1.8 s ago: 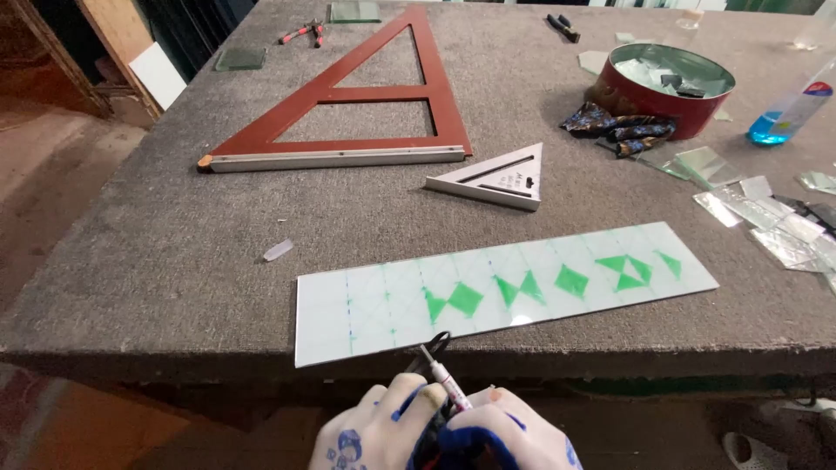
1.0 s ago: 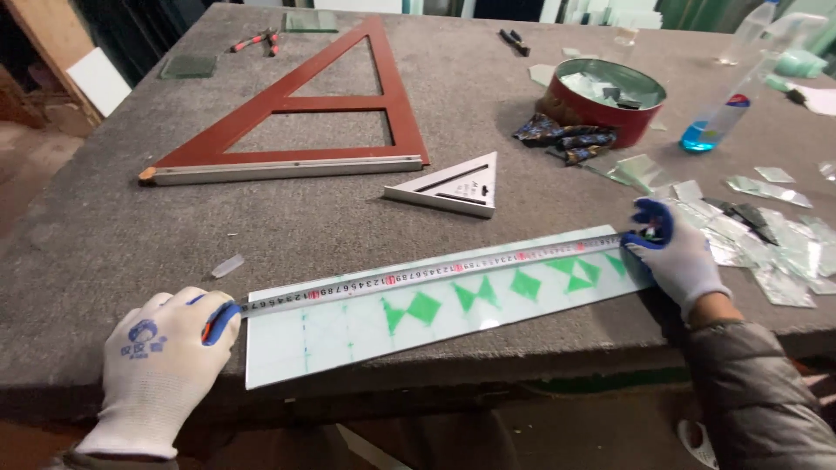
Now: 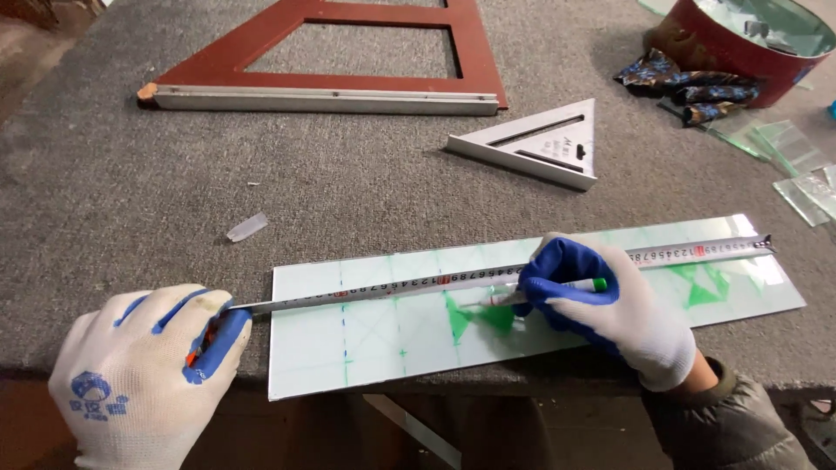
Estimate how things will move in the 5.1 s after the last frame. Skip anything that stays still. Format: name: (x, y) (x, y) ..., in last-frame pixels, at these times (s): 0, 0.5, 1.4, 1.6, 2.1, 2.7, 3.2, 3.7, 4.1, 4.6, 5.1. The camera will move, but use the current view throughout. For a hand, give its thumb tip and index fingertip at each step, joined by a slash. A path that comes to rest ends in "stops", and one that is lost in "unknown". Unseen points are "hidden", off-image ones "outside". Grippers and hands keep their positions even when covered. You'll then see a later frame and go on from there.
blue and orange tape measure: (214, 339) (217, 342) (220, 341) (220, 340) (218, 343) (216, 344) (214, 345) (217, 343) (216, 342) (174, 307) (93, 254)
green-capped marker pen: (538, 294) (535, 293) (532, 290) (533, 288) (533, 287) (530, 288) (525, 285) (534, 288) (548, 277) hidden hidden
left hand: (227, 307)/(222, 299) (229, 307)/(226, 300) (231, 309)/(224, 307) (229, 309)/(224, 308) (227, 311)/(223, 308) (227, 313)/(221, 307) (221, 304)/(218, 304) (229, 311)/(221, 307) (224, 311)/(219, 310) (206, 296)/(205, 280) (124, 245)/(125, 237)
right hand: (532, 294)/(537, 293) (522, 281)/(540, 299) (525, 280)/(538, 289) (524, 277)/(540, 288) (525, 275)/(535, 283) (523, 277)/(535, 284) (514, 279)/(524, 287) (532, 280)/(538, 283) (538, 260)/(549, 272) outside outside/(830, 468)

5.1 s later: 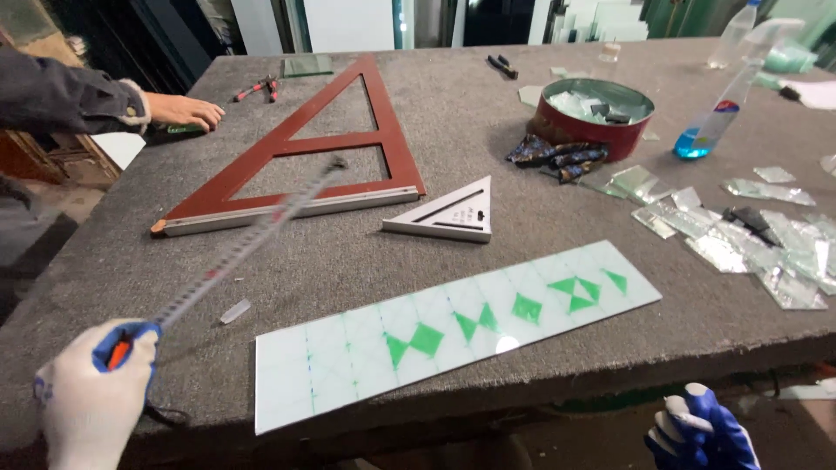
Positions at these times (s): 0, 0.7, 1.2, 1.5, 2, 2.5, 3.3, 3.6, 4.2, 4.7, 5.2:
blue and orange tape measure: (124, 349) (135, 320) (115, 313) (108, 315) (110, 308) (120, 310) (122, 309) (122, 314) stops
green-capped marker pen: hidden (571, 280) (566, 274) (564, 278) (596, 284) (591, 283) (509, 303) (532, 317) (515, 291) (447, 323) (437, 331)
left hand: (146, 338)/(146, 333) (148, 318)/(139, 325) (136, 304)/(116, 315) (133, 307)/(99, 297) (131, 302)/(114, 306) (144, 303)/(124, 309) (143, 305)/(125, 304) (144, 308)/(126, 307) stops
right hand: (706, 397)/(707, 419) (593, 266)/(580, 271) (567, 262)/(568, 288) (566, 263)/(564, 277) (602, 275)/(595, 277) (593, 266)/(589, 273) (522, 246)/(533, 268) (535, 247)/(493, 274) (529, 250)/(505, 266) (440, 314)/(433, 318) (426, 330)/(427, 336)

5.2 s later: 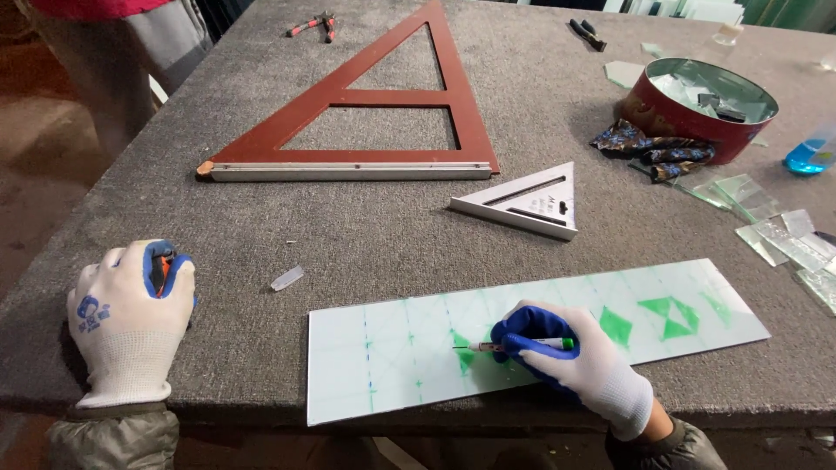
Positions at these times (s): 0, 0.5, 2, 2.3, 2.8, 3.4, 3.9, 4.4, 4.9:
green-capped marker pen: (517, 346) (515, 344) (508, 356) (508, 359) (508, 357) (509, 359) (502, 370) (500, 374) (522, 347)
right hand: (506, 344)/(503, 348) (513, 352)/(504, 321) (498, 357)/(491, 356) (501, 364)/(488, 357) (496, 355)/(495, 354) (498, 358)/(492, 353) (495, 375)/(486, 358) (490, 380)/(482, 361) (514, 345)/(508, 349)

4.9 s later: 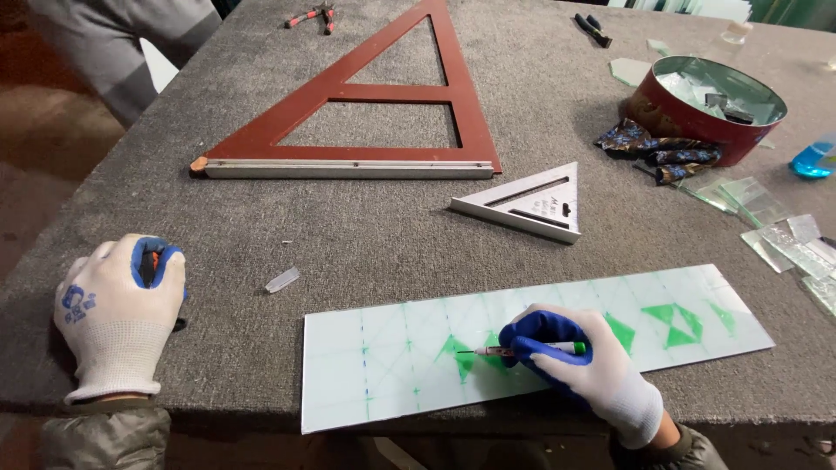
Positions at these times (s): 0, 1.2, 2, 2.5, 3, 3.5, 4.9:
right hand: (517, 348)/(510, 351) (517, 361)/(510, 361) (522, 361)/(512, 362) (527, 367)/(518, 355) (512, 357)/(505, 358) (507, 359)/(503, 362) (518, 361)/(504, 333)

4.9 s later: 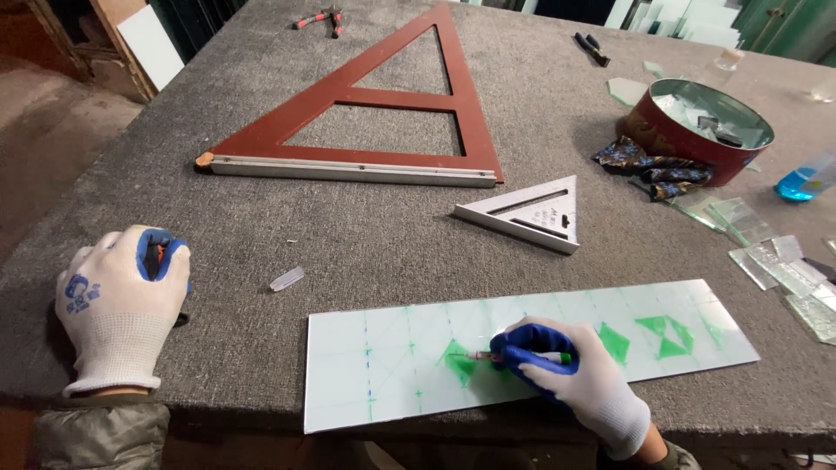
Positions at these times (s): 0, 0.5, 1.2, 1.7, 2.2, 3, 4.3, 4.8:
right hand: (519, 367)/(505, 340) (516, 364)/(506, 351) (514, 362)/(505, 367) (513, 362)/(505, 366) (526, 349)/(516, 349) (511, 356)/(508, 349) (503, 358)/(497, 348) (507, 363)/(496, 354)

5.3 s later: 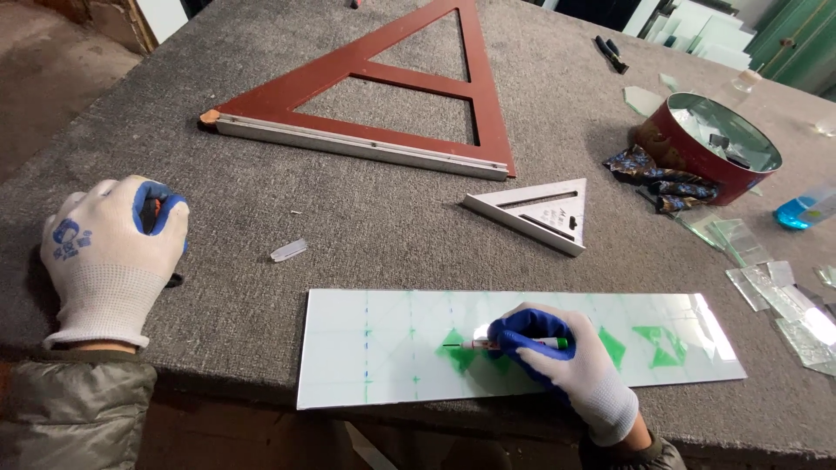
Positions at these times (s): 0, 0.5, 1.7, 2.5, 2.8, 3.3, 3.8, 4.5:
left hand: (179, 205)/(157, 208) (180, 205)/(158, 206) (179, 203)/(158, 205) (179, 204)/(157, 207) (176, 204)/(156, 208) (178, 203)/(156, 208) (176, 205)/(155, 207) (168, 198)/(151, 188)
right hand: (508, 345)/(504, 341) (512, 345)/(507, 347) (514, 340)/(510, 350) (509, 342)/(502, 341) (509, 340)/(503, 345) (507, 342)/(500, 349) (517, 342)/(506, 332) (519, 324)/(507, 327)

